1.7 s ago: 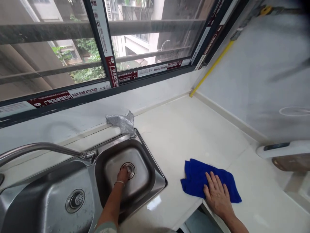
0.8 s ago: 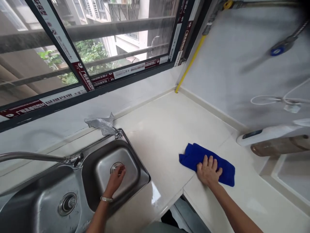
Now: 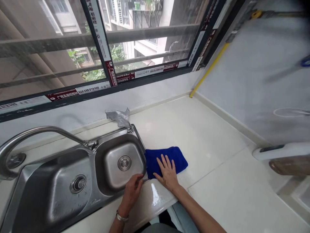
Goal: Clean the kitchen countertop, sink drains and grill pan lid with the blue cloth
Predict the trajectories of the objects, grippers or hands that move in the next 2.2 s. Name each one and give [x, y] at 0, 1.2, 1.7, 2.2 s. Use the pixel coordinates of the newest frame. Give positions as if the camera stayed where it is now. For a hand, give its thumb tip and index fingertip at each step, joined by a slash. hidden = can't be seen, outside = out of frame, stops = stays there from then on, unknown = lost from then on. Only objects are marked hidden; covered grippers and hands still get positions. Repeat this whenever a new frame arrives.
blue cloth: [166, 162] [164, 163] [161, 157] [229, 198]
left hand: [142, 181]/[143, 176] [135, 184]/[137, 180] [132, 182]/[135, 179] [147, 170]/[149, 169]
right hand: [155, 171]/[157, 158] [150, 175]/[152, 155] [151, 157]/[154, 148] [217, 190]/[224, 182]

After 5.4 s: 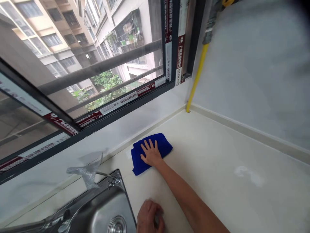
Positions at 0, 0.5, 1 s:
blue cloth: [151, 153] [139, 184] [160, 172]
right hand: [140, 155]/[141, 144] [131, 193]/[125, 180] [152, 175]/[150, 163]

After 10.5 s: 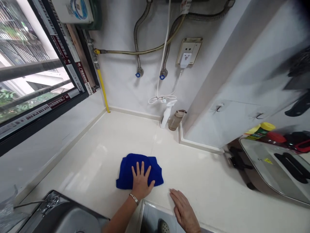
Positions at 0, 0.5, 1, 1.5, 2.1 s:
blue cloth: [139, 172] [143, 185] [146, 187] [144, 190] [143, 190]
left hand: [153, 182]/[150, 166] [146, 196]/[149, 183] [136, 171]/[134, 165] [129, 180]/[134, 178] [127, 171]/[130, 169]
right hand: [177, 207]/[169, 194] [166, 189]/[166, 179] [161, 183]/[162, 178] [161, 181]/[159, 173] [163, 177]/[163, 176]

